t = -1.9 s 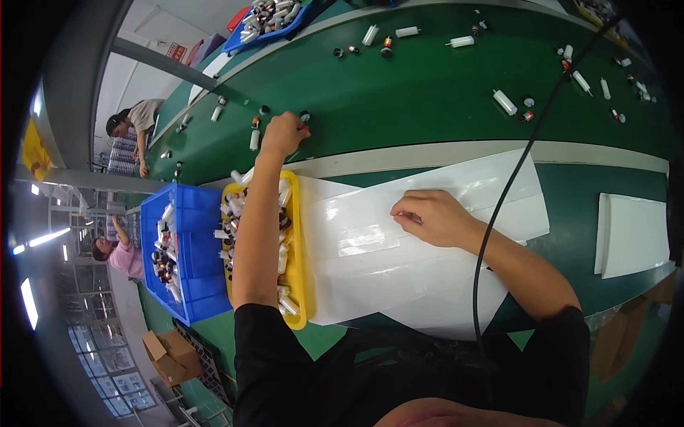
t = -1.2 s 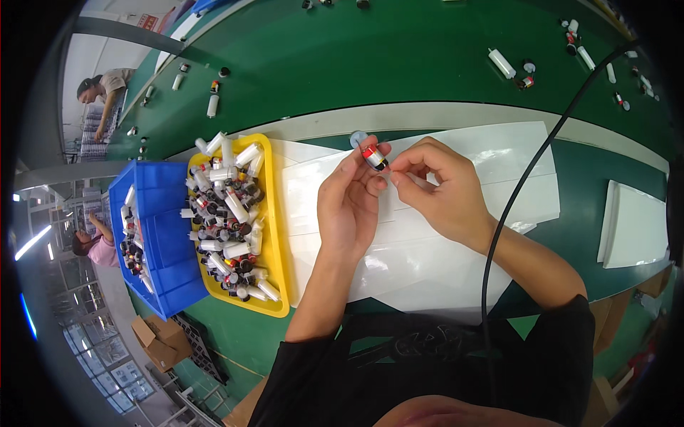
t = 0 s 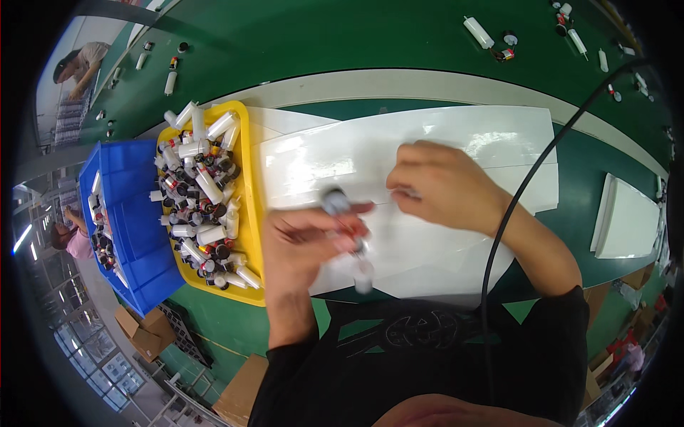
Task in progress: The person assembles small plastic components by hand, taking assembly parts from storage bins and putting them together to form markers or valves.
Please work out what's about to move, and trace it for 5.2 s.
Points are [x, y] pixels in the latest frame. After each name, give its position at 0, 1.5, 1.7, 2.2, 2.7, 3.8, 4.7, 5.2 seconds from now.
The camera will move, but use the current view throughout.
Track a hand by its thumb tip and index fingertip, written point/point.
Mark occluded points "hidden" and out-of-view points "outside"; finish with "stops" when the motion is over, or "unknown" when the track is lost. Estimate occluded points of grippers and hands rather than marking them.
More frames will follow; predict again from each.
wired battery assembly with white tube and black cap: [351, 233] [342, 188] [344, 195] [353, 213] [275, 69] [178, 91] stops
wired battery assembly with white tube and black cap: [504, 53] [504, 53] [504, 53] [504, 53] [504, 53] [377, 86] [376, 153] [403, 271]
small white tape strip: hidden [369, 222] [368, 209] [372, 214] hidden hidden hidden hidden
left hand: [350, 245]/[346, 224] [339, 183]/[336, 167] [345, 197]/[342, 180] [360, 233]/[347, 193] [285, 83]/[271, 72] [406, 89]/[411, 77] [369, 157]/[369, 134] [400, 279]/[411, 259]
right hand: [403, 192]/[405, 188] [381, 231]/[382, 218] [376, 221]/[379, 205] [376, 226]/[382, 200] [427, 114]/[417, 99] [408, 149]/[439, 81] [401, 170]/[411, 162] [437, 203]/[439, 197]

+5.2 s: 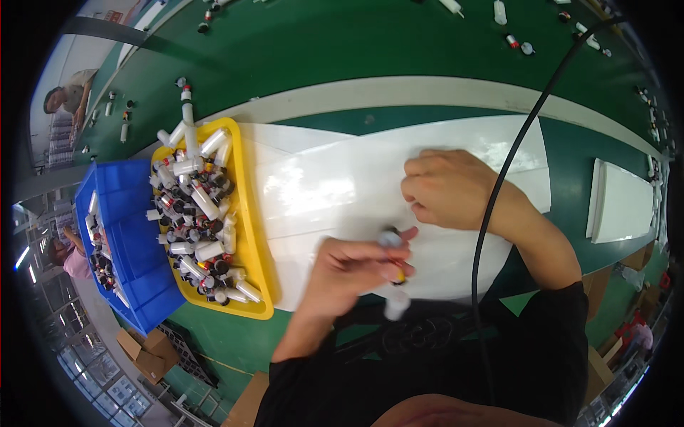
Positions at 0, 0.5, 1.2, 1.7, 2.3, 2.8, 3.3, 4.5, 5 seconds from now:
wired battery assembly with white tube and black cap: [397, 269] [413, 261] [391, 226] [401, 204] [393, 223] [430, 218] [163, 104] stops
wired battery assembly with white tube and black cap: outside outside outside outside outside outside outside [361, 179] [449, 143]
glossy white tape backing sheet: [406, 187] [404, 203] [474, 187] stops
small white tape strip: hidden hidden [430, 200] [412, 216] [410, 210] hidden hidden hidden hidden
left hand: [392, 274]/[402, 255] [417, 255]/[422, 243] [386, 226]/[391, 206] [391, 203]/[393, 177] [402, 229]/[392, 193] [397, 234]/[413, 212] [157, 73]/[158, 64] [335, 181]/[354, 144] [436, 147]/[438, 121]
right hand: [424, 202]/[426, 197] [430, 216]/[433, 207] [431, 207]/[430, 192] [420, 221]/[420, 184] [413, 222]/[425, 193] [419, 203]/[416, 193] [438, 209]/[432, 205] [467, 213]/[462, 177] [470, 205]/[491, 149]

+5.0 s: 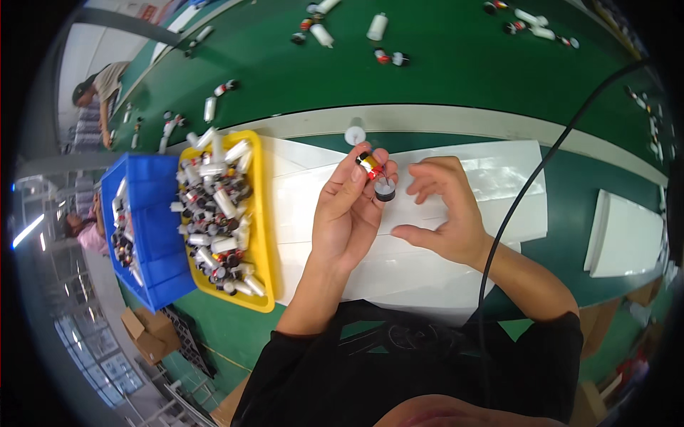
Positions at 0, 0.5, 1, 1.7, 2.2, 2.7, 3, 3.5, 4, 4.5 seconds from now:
wired battery assembly with white tube and black cap: [369, 164] [401, 184] [405, 223] [392, 180] [394, 191] [357, 201] [364, 212] [409, 263] stops
glossy white tape backing sheet: [411, 203] [411, 203] [411, 203] [411, 203] [411, 203] [411, 203] [411, 203] [414, 216] [411, 222] [401, 225]
left hand: [354, 168]/[366, 145] [391, 192]/[394, 167] [381, 205]/[382, 186] [383, 188]/[385, 156] [387, 194]/[387, 170] [348, 200]/[346, 179] [352, 208]/[358, 190] [408, 264]/[415, 253] stops
right hand: [398, 222]/[413, 170] [405, 206]/[412, 180] [430, 225]/[419, 219] [412, 198]/[418, 190] [413, 201]/[414, 192] [440, 211]/[438, 204] [437, 226]/[442, 221] [447, 230]/[447, 230] [446, 231]/[442, 227] [450, 225]/[433, 215]

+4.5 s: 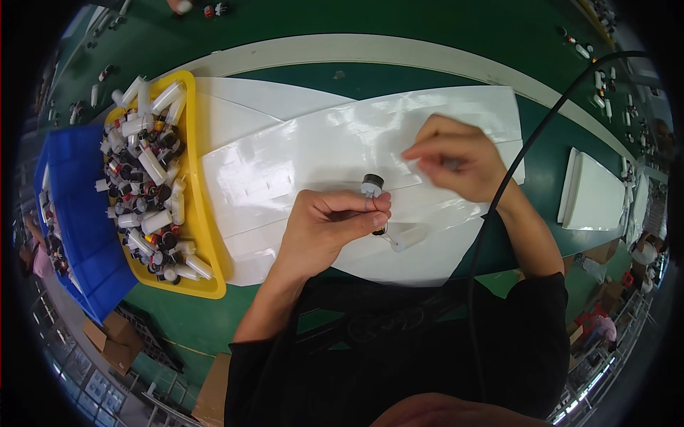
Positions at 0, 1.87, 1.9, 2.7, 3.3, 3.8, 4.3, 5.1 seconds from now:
wired battery assembly with white tube and black cap: [377, 221] outside outside outside stops
wired battery assembly with white tube and black cap: hidden [567, 23] [567, 23] [552, 18] [532, 22] [426, 89] [421, 105] [434, 180]
glossy white tape backing sheet: [369, 171] [376, 165] [378, 161] [408, 152] [392, 115] [382, 122] stops
left hand: [381, 219]/[384, 206] [183, 20]/outside [169, 12]/outside [431, 206]/[443, 182] [402, 122]/[402, 113] [384, 103]/[403, 103] [371, 129]/[369, 109] [390, 188]/[396, 173]
right hand: [427, 169]/[410, 157] [419, 141]/[414, 125] [422, 144]/[417, 127] [546, 39]/[544, 24] [529, 28]/[529, 30] [409, 126]/[417, 111] [405, 145]/[417, 133] [469, 120]/[467, 104]

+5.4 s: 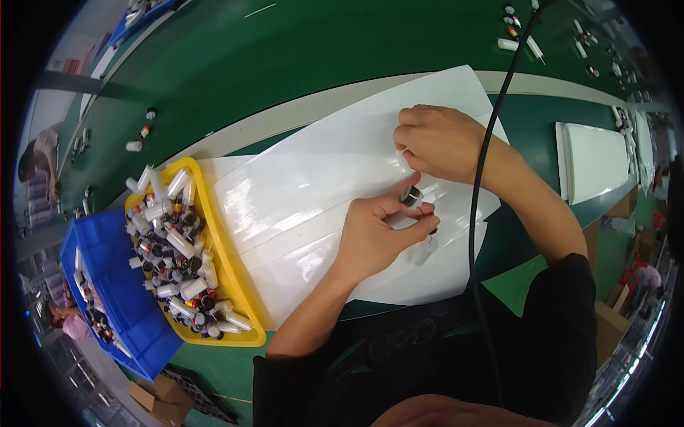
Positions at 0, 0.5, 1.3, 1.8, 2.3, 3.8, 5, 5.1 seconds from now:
wired battery assembly with white tube and black cap: [427, 222] [422, 213] [365, 178] [372, 184] [366, 211] [178, 121] stops
wired battery assembly with white tube and black cap: [512, 32] [512, 32] [512, 32] [512, 32] [512, 32] [396, 62] [364, 111] [380, 121]
small white tape strip: hidden [412, 156] [402, 187] [388, 189] [386, 203] hidden hidden hidden
left hand: [430, 225]/[427, 216] [428, 208]/[424, 205] [355, 174]/[354, 166] [369, 185]/[364, 175] [374, 219]/[361, 197] [302, 132]/[305, 119] [316, 144]/[331, 123] [345, 153]/[347, 128]
right hand: [414, 152]/[414, 147] [419, 159]/[426, 148] [414, 196]/[414, 181] [386, 200]/[389, 187] [391, 183]/[390, 158] [430, 48]/[416, 43] [366, 177]/[347, 165] [378, 179]/[364, 157]

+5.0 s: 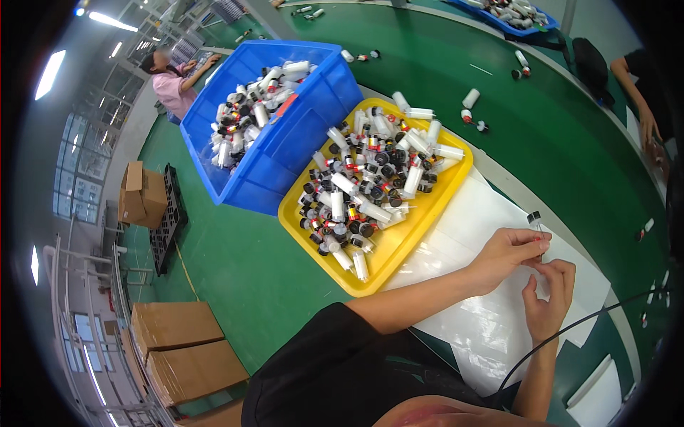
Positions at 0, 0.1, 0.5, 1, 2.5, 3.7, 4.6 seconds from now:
wired battery assembly with white tube and black cap: [540, 243] [542, 256] [549, 259] [548, 270] [527, 306] [533, 274] [520, 302]
small white tape strip: hidden hidden hidden hidden [569, 304] [535, 291] [518, 313]
left hand: [542, 243]/[549, 240] [546, 262]/[551, 250] [530, 258]/[541, 245] [530, 272]/[536, 256] [526, 302]/[529, 279] [529, 281]/[536, 254] [510, 308]/[526, 292]
right hand: [533, 283]/[540, 268] [534, 290]/[547, 274] [530, 281]/[542, 277] [531, 287]/[541, 286] [571, 311]/[568, 311] [527, 296]/[557, 270] [522, 315]/[533, 292]

